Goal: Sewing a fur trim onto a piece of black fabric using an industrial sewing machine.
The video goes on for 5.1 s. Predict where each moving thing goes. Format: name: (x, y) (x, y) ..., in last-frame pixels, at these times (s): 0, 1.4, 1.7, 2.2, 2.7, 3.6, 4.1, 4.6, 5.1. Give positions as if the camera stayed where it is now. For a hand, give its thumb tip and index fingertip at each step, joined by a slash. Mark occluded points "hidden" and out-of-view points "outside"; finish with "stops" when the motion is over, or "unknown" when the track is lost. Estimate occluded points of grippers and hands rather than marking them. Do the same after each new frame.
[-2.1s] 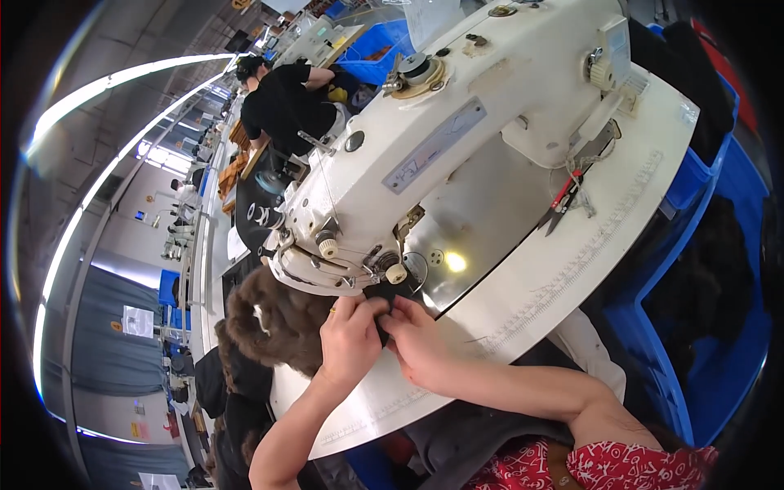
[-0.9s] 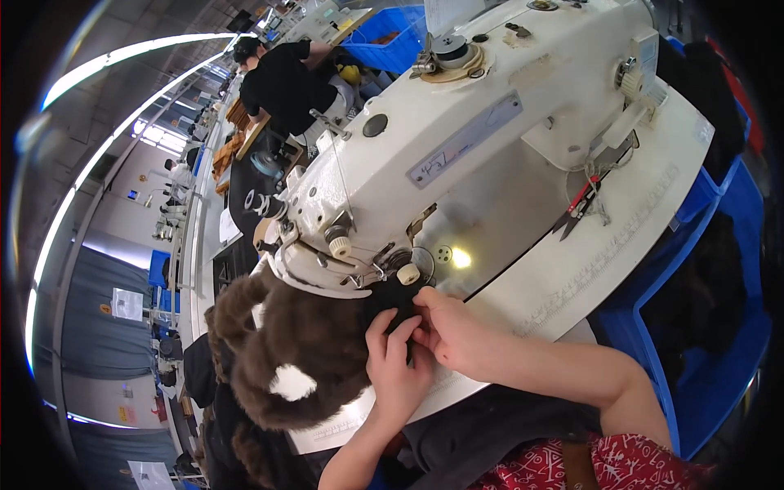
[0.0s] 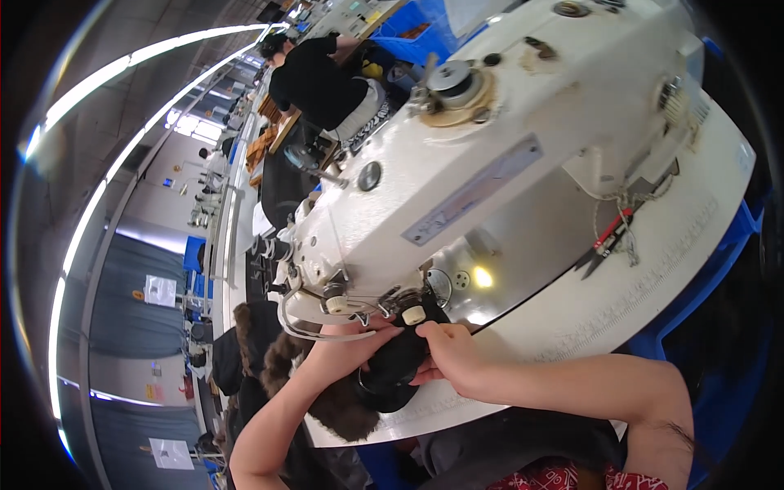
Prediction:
black fabric piece with brown fur trim: (349, 374) (354, 382) (358, 385) (355, 387) (348, 386) (349, 362) (367, 371) (370, 365) (366, 363)
left hand: (401, 332)/(392, 329) (426, 335)/(410, 339) (398, 330)/(411, 304) (408, 334)/(400, 320) (418, 325)/(410, 328) (456, 333)/(449, 331) (437, 357)/(441, 331) (451, 350)/(444, 327) (441, 339)/(433, 327)
right hand: (420, 327)/(414, 342) (475, 357)/(454, 336) (473, 366)/(460, 355) (466, 361)/(457, 350) (442, 380)/(446, 371) (489, 320)/(474, 311) (504, 340)/(498, 334) (511, 338)/(511, 335) (509, 331)/(500, 327)

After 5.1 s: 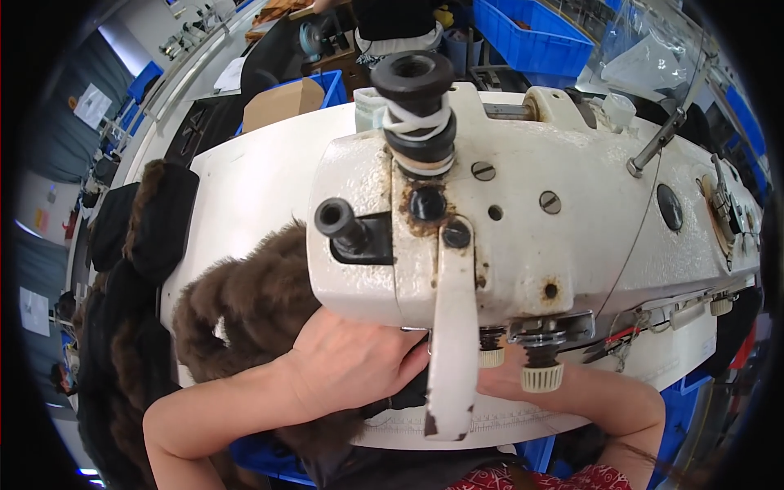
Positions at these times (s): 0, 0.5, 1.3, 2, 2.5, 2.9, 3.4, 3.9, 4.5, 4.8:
black fabric piece with brown fur trim: (292, 328) (283, 335) (299, 374) (296, 390) (289, 385) (287, 378) (289, 388) (312, 383) (318, 375) (321, 366)
left hand: (427, 354)/(415, 331) (418, 357)/(402, 337) (380, 316)/(387, 304) (383, 319)/(378, 303) (360, 305)/(353, 293) (376, 310)/(376, 298) (373, 365)/(391, 347) (429, 368)/(423, 320) (437, 359)/(435, 320) (438, 352)/(448, 321)
right hand: (469, 360)/(461, 352) (473, 345)/(476, 339) (450, 346)/(432, 322) (433, 348)/(415, 313) (429, 364)/(428, 341) (432, 381)/(433, 358) (444, 363)/(449, 354) (460, 362)/(433, 348) (480, 344)/(456, 327) (489, 344)/(481, 333)

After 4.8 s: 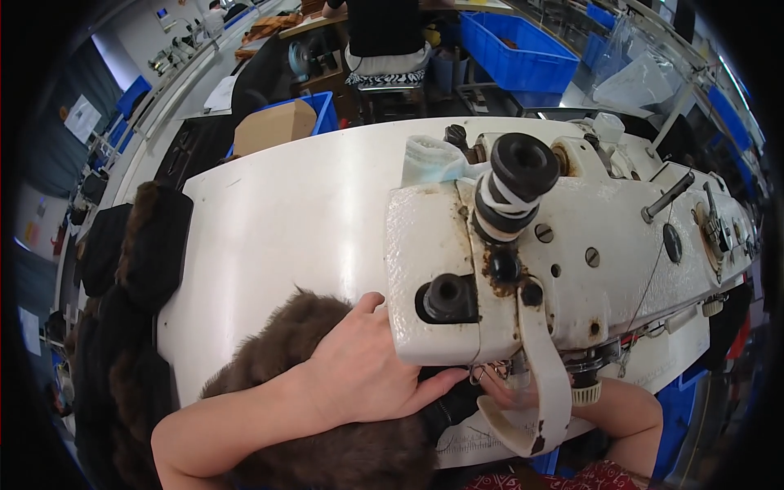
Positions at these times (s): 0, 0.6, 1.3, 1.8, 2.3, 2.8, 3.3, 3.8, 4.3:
black fabric piece with brown fur trim: (333, 394) (328, 391) (346, 363) (312, 469) outside (183, 427) (287, 407) (267, 401) (248, 412)
left hand: (455, 376)/(462, 346) (441, 368)/(457, 332) (455, 343)/(409, 317) outside/(367, 486) outside outside (252, 394)/(254, 377) (201, 393)/(232, 380) (239, 426)/(200, 425)
right hand: (495, 362)/(486, 352) (459, 389)/(448, 365) (469, 353)/(467, 328) (403, 448)/(390, 420) outside outside/(329, 469) (341, 456)/(307, 420) (317, 430)/(279, 426) (279, 427)/(249, 403)

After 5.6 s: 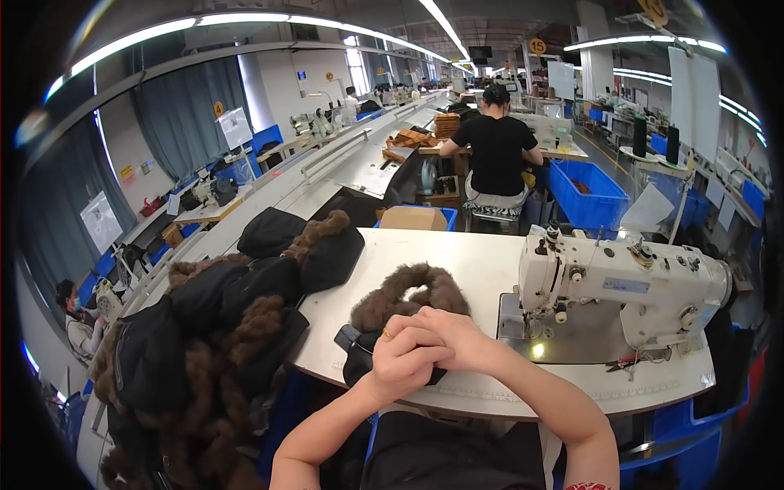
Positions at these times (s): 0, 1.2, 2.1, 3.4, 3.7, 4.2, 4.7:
black fabric piece with brown fur trim: (402, 325) (417, 314) (438, 325) (439, 322) (440, 322) (441, 320) (447, 322)
left hand: (428, 351)/(446, 351) (377, 329)/(376, 308) (402, 315)/(407, 298) (397, 324)/(401, 304) (398, 317)/(407, 305) (414, 332)/(416, 310) (407, 321)/(416, 305)
right hand: (422, 351)/(412, 331) (403, 342)/(404, 324) (425, 327)/(429, 323) (426, 325)/(431, 320) (428, 314)/(431, 305) (431, 320)/(430, 310) (423, 324)/(427, 288)

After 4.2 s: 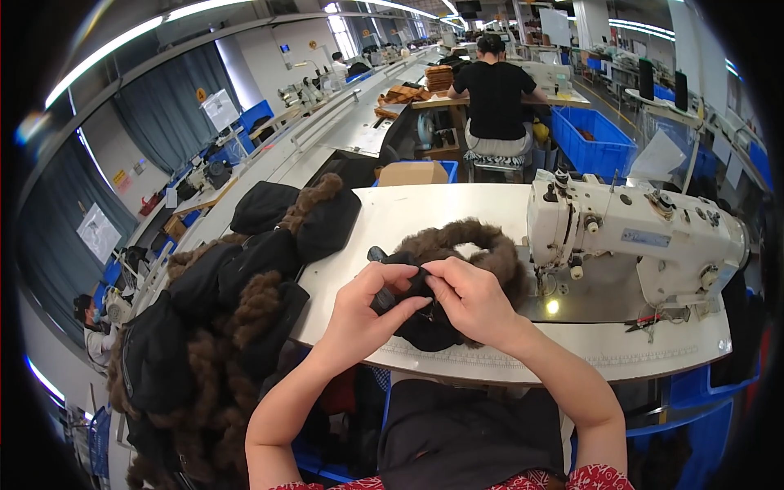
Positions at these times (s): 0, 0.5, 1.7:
left hand: (415, 297)/(414, 273) (405, 286)/(413, 268) (406, 276)/(420, 248)
right hand: (432, 283)/(430, 271) (425, 288)/(425, 247) (442, 271)/(424, 212)

